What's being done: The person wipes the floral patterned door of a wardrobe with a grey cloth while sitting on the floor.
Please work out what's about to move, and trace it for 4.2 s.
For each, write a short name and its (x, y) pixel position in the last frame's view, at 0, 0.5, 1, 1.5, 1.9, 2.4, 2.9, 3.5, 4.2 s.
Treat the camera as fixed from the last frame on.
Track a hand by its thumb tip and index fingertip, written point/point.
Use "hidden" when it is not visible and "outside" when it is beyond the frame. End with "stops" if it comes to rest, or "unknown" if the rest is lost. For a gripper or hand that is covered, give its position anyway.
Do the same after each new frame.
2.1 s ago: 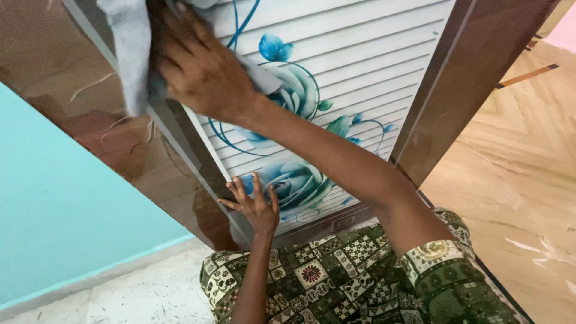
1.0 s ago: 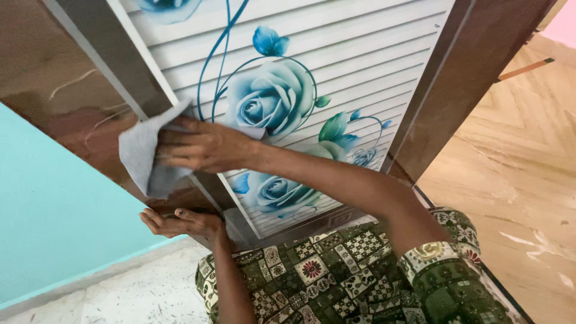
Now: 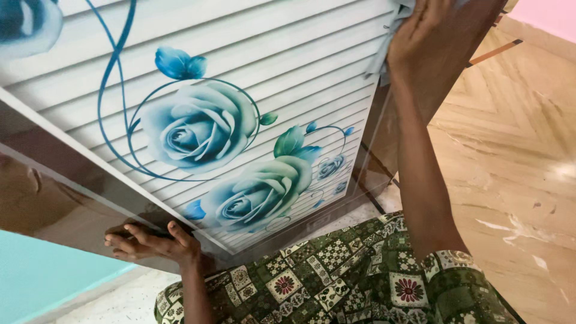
grey cloth: (368, 63) (446, 75) (410, 67) (258, 142) (236, 190) (338, 112) (423, 101) (400, 93) (269, 137)
left hand: (170, 226)/(126, 227) (174, 220)/(128, 224) (203, 214)/(166, 216) (236, 212)/(211, 197) (238, 215)/(218, 197) (236, 209)/(218, 194) (237, 209)/(220, 193) (234, 209)/(217, 195) (288, 182)/(266, 156)

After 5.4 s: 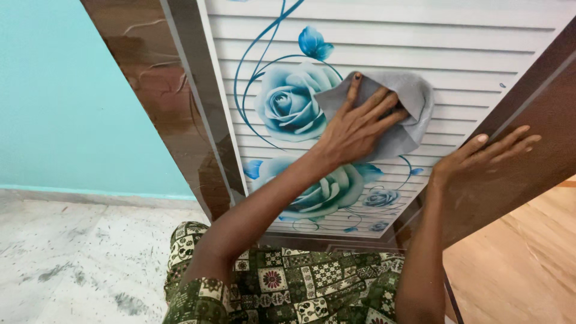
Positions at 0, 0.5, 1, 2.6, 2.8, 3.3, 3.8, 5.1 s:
grey cloth: (387, 110) (321, 42) (188, 45) (484, 75) (512, 89) (474, 72) hidden (176, 86)
left hand: (380, 123)/(405, 108) (310, 35)/outside (180, 35)/outside (473, 67)/(507, 25) (492, 98)/(538, 68) (444, 84)/(502, 66) unknown

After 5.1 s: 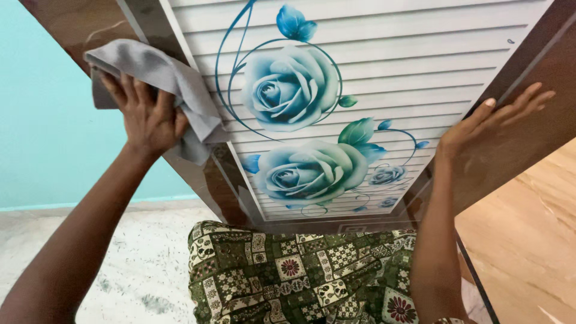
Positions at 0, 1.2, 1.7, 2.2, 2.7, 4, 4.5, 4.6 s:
grey cloth: (157, 90) (366, 94) (488, 109) (485, 116) (338, 122) (489, 161) (465, 117) (453, 113)
left hand: (185, 104)/(168, 68) (334, 134)/(344, 115) (294, 185)/(302, 170) (306, 197)/(311, 179) (306, 196)/(310, 182) (296, 181)/(289, 164) stops
right hand: (493, 103)/(532, 91) (359, 104)/(366, 69) (487, 98)/(517, 83) (480, 116)/(507, 103) (315, 138)/(319, 123) (467, 151)/(479, 147) (432, 129)/(449, 117) (425, 122)/(444, 108)

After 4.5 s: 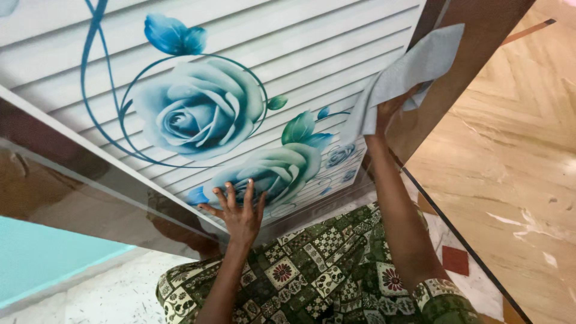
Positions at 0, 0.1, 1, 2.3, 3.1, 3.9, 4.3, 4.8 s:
grey cloth: (407, 76) (396, 76) (242, 161) (438, 102) (431, 114) (267, 178) (291, 131) (430, 69)
left hand: (265, 193)/(251, 181) (265, 193)/(252, 181) (261, 200)/(253, 190) (260, 196)/(228, 184) (262, 197)/(230, 183) (257, 197)/(228, 186) stops
right hand: (379, 97)/(391, 80) (372, 93)/(385, 74) (237, 175)/(216, 171) (438, 98)/(453, 85) (409, 130)/(426, 112) (264, 191)/(247, 184) (271, 152)/(265, 129) (389, 78)/(407, 56)

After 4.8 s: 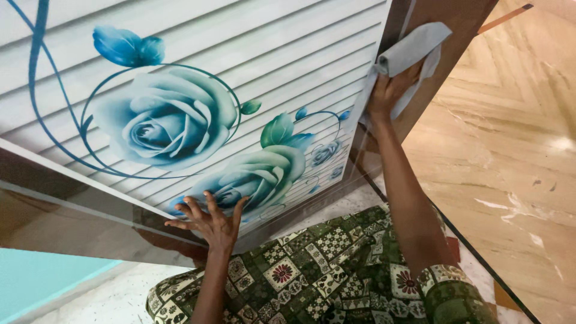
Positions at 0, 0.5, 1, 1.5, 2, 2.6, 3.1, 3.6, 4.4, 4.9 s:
grey cloth: (409, 61) (439, 66) (389, 54) (277, 109) (361, 50) (418, 86) (412, 66) (268, 139) (426, 59) (410, 92)
right hand: (368, 72)/(385, 49) (410, 56)/(428, 41) (335, 73)/(355, 49) (246, 133)/(242, 102) (322, 75)/(353, 31) (406, 76)/(419, 69) (400, 64)/(402, 59) (244, 144)/(239, 121) (399, 58)/(418, 40) (391, 80)/(407, 69)

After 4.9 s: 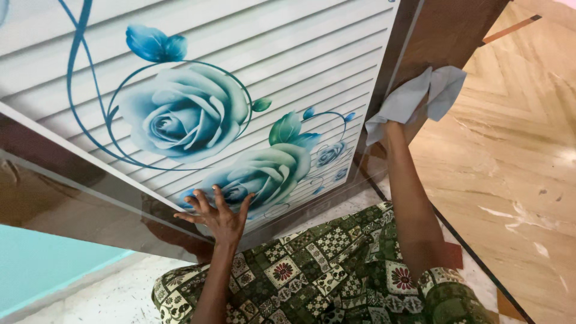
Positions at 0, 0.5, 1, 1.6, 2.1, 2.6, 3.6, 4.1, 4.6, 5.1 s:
grey cloth: (416, 97) (334, 88) (365, 49) (322, 23) (127, 87) outside (305, 45) outside (478, 19) (451, 72)
right hand: (397, 85)/(413, 75) (291, 103)/(299, 76) (334, 70)/(345, 35) (281, 29)/outside (83, 109)/(54, 43) (11, 209)/outside unknown

